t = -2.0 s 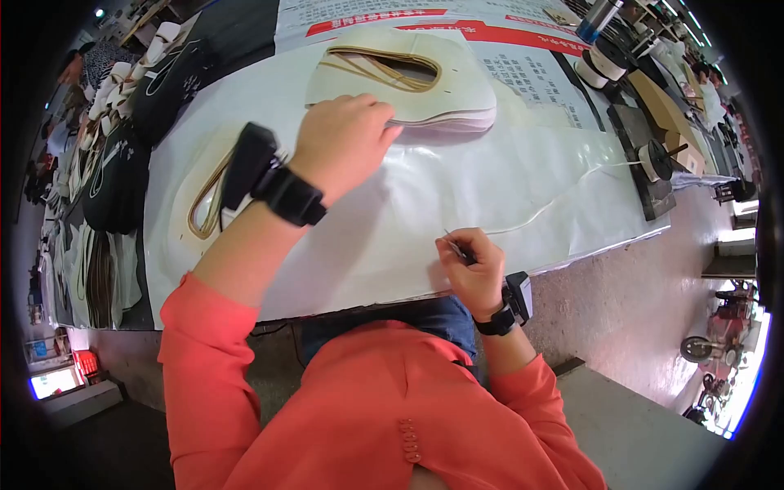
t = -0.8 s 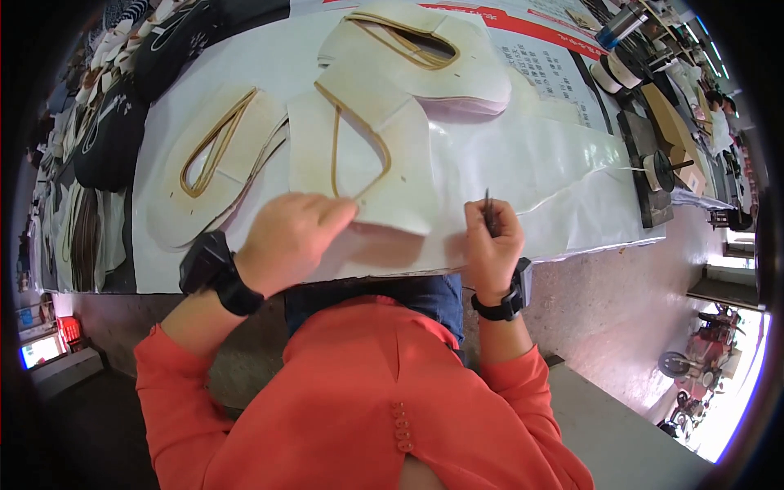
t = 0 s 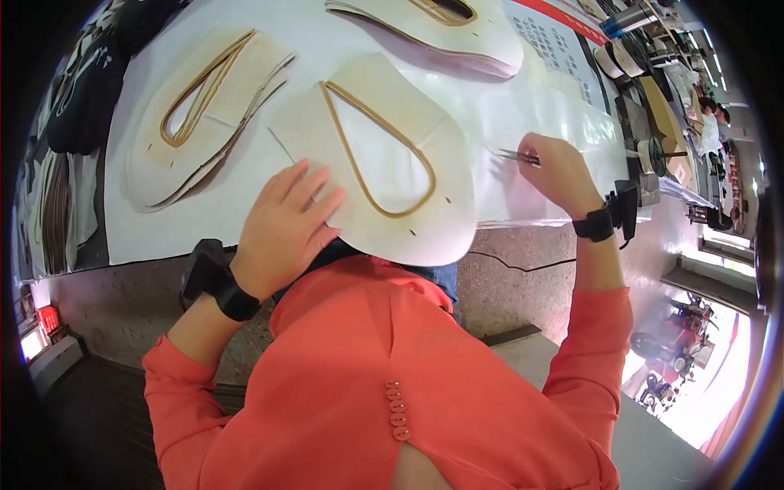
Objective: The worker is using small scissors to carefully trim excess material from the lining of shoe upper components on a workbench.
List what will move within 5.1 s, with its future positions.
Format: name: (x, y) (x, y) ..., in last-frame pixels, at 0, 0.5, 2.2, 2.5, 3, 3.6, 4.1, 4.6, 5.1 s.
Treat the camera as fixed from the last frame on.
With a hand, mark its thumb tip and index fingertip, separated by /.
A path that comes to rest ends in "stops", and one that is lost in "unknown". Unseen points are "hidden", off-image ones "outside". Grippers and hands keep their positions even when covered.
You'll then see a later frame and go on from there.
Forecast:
small black thread scissors: (521, 157) (312, 37) (357, 95) (354, 96) (420, 114) (398, 204) (385, 212) (387, 222) (433, 193)
cream shoe upper with tan trim: (380, 159) (408, 178) (406, 177) (405, 176) (408, 173) (408, 161) (412, 160) (418, 160) (408, 148)
thin white tape strip: (588, 151) (235, 40) (318, 143) (324, 140) (359, 124) (487, 169) (495, 172) (508, 192) (542, 179)
left hand: (328, 229)/(335, 189) (376, 252)/(390, 218) (317, 200)/(331, 175) (326, 185)/(334, 167) (341, 169)/(348, 155) (335, 165)/(344, 151) (338, 160)/(354, 139) (337, 174)/(356, 144) (339, 217)/(346, 175)
right hand: (521, 160)/(524, 155) (292, 66)/(300, 54) (359, 121)/(367, 115) (357, 121)/(367, 114) (413, 123)/(410, 114) (408, 204)/(393, 183) (387, 231)/(388, 188) (402, 245)/(401, 185) (443, 199)/(437, 179)

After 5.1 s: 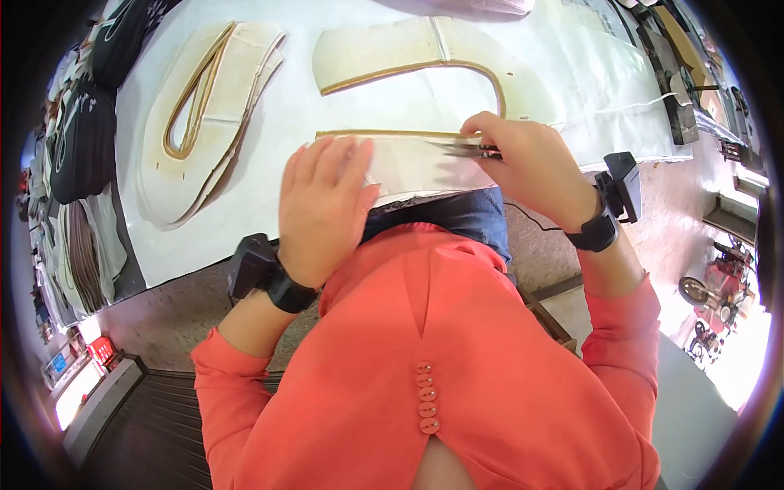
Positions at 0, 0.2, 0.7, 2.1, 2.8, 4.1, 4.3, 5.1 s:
small black thread scissors: (469, 149) (463, 144) (484, 144) (485, 126) (502, 121) (489, 131) (491, 123) (491, 130)
thin white tape strip: (594, 122) (591, 105) (601, 128) (590, 122) (604, 114) (606, 119) stops
left hand: (371, 192)/(369, 146) (409, 184)/(422, 145) (415, 178)/(431, 148) (451, 183)/(464, 164) (472, 177)/(482, 163) (458, 180)/(468, 170) (462, 180)/(476, 168) (450, 182)/(467, 172)
right hand: (481, 155)/(470, 133) (476, 148)/(475, 140) (479, 150)/(479, 139) (484, 142)/(489, 147) (497, 136)/(505, 134) (492, 147)/(504, 146) (494, 148)/(509, 142) (490, 153)/(501, 148)

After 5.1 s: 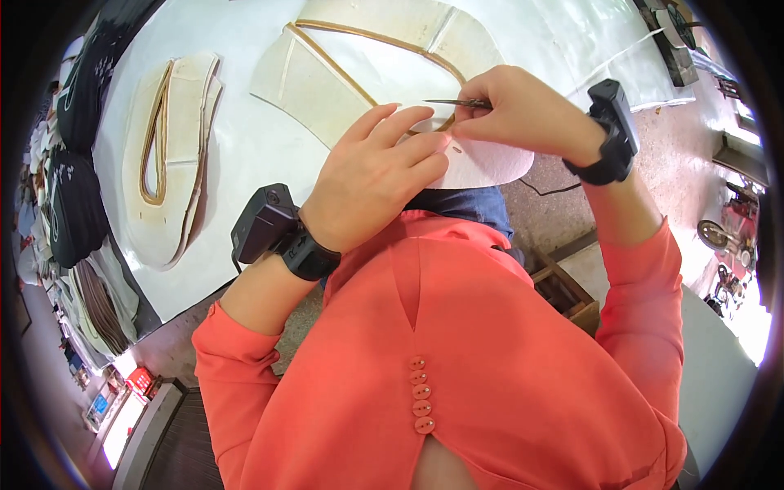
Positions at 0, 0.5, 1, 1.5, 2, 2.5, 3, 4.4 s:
small black thread scissors: (462, 103) (465, 88) (481, 76) (473, 74) (468, 65) (422, 131) (439, 117) (448, 105)
cream shoe upper with tan trim: (394, 76) (394, 76) (395, 75) (393, 76) (396, 70) (408, 88) (402, 89) (404, 81)
thin white tape strip: (594, 72) (600, 59) (599, 55) (605, 43) (597, 46) (591, 78) stops
left hand: (424, 169)/(440, 156) (423, 166)/(443, 151) (433, 165)/(447, 146) (447, 155)/(460, 137) (444, 156)/(460, 136) (364, 179)/(371, 152) (399, 194)/(412, 176) (410, 186)/(419, 168)
right hand: (464, 128)/(478, 120) (471, 114)/(483, 105) (481, 99)/(491, 94) (477, 97)/(493, 87) (478, 89)/(491, 80) (435, 146)/(444, 136) (441, 140)/(454, 137) (450, 132)/(464, 125)

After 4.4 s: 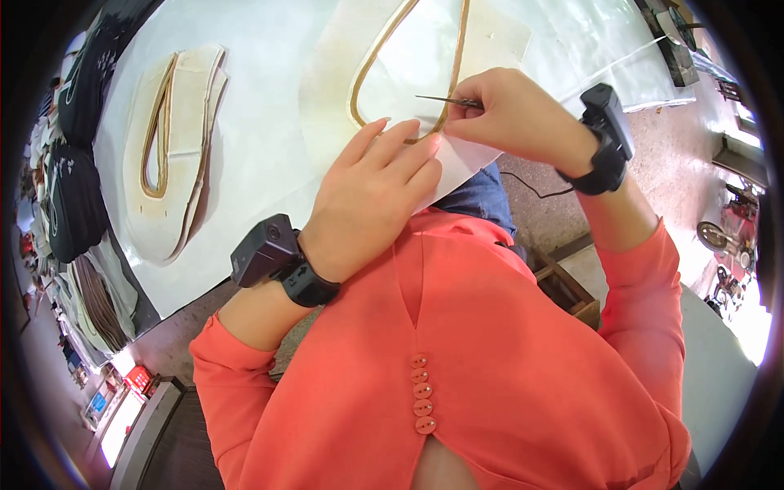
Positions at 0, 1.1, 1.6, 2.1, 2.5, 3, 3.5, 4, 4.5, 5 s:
small black thread scissors: (453, 100) (449, 67) (460, 92) (456, 79) (471, 68) (478, 55) (460, 82) (476, 57) (476, 63) (504, 43)
cream shoe upper with tan trim: (410, 76) (407, 77) (407, 97) (406, 98) (407, 95) (407, 94) (395, 105) (398, 105) (395, 100) (399, 98)
thin white tape strip: (590, 80) (597, 49) (599, 59) (594, 48) (594, 48) (606, 45) (592, 75) (605, 56) (600, 50) (615, 49)
left hand: (415, 180)/(425, 162) (432, 162)/(439, 147) (419, 180)/(423, 166) (421, 179)/(428, 165) (427, 177)/(428, 164) (434, 174)/(434, 166) (428, 174)/(435, 159) (431, 170)/(437, 158) (442, 155)/(468, 120) (439, 140)/(466, 114)
right hand: (455, 127)/(468, 121) (453, 102)/(465, 93) (464, 115)/(471, 106) (461, 109)/(475, 103) (470, 98)/(482, 91) (471, 86)/(485, 82) (454, 110)/(473, 104) (473, 87)/(484, 85) (476, 91)/(486, 86) (496, 64)/(510, 66)

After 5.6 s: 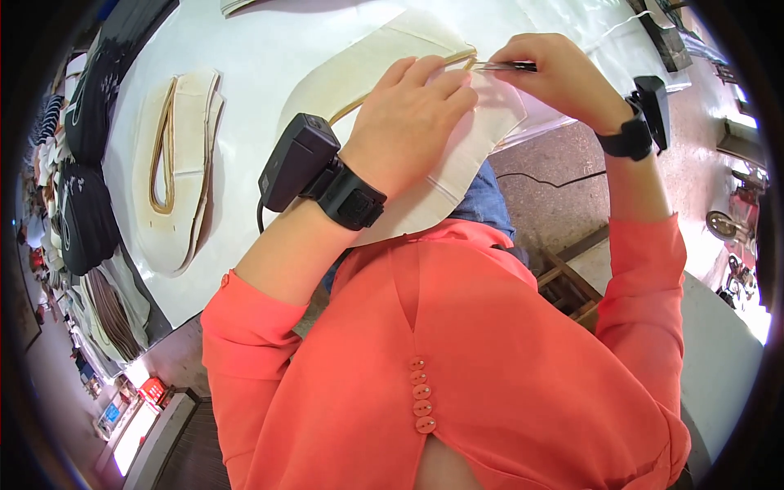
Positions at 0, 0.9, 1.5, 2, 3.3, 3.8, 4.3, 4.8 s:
small black thread scissors: (505, 66) (541, 124) (520, 113) (508, 114) (445, 109) (463, 103) (443, 112) (440, 112)
cream shoe upper with tan trim: (392, 110) (389, 107) (387, 106) (391, 130) (176, 159) (203, 168) (176, 167) (176, 167)
left hand: (445, 114)/(466, 98) (456, 113)/(483, 98) (470, 133)/(494, 115) (347, 116)/(350, 64) (145, 225)/(130, 209) (193, 80)/(185, 54) outside outside
right hand: (499, 73)/(498, 63) (526, 128)/(540, 112) (525, 110)/(545, 118) (492, 128)/(505, 124) (424, 119)/(432, 114) (436, 107)/(443, 103) (433, 122)/(435, 106) (433, 120)/(435, 108)

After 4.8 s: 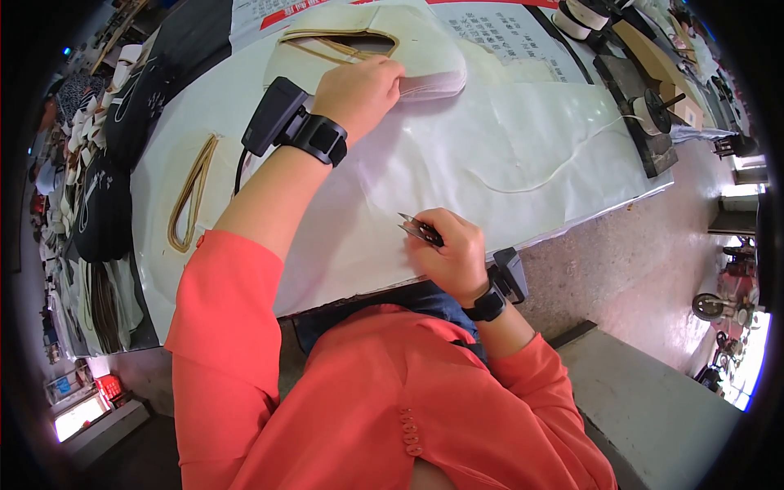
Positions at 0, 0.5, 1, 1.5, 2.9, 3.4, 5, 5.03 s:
small black thread scissors: (421, 229) (468, 222) (541, 180) (482, 148) (341, 166) (330, 185) (453, 158) (455, 161)
cream shoe upper with tan trim: (368, 47) (318, 80) (357, 208) (373, 221) (389, 235) (387, 238) (400, 220) (401, 220)
thin white tape strip: (557, 171) (557, 171) (557, 171) (572, 149) (299, 239) (298, 236) (350, 196) (352, 197)
left hand: (392, 78)/(392, 71) (326, 135)/(326, 120) (349, 289)/(352, 266) (359, 305)/(357, 268) (315, 255)/(312, 240) (313, 264)/(310, 236) (328, 229)/(333, 218) (328, 229)/(333, 218)
right hand: (414, 235)/(417, 225) (446, 212)/(448, 212) (524, 189)/(532, 179) (486, 151)/(490, 149) (341, 195)/(354, 186) (338, 208)/(348, 199) (443, 186)/(461, 185) (446, 190)/(465, 193)

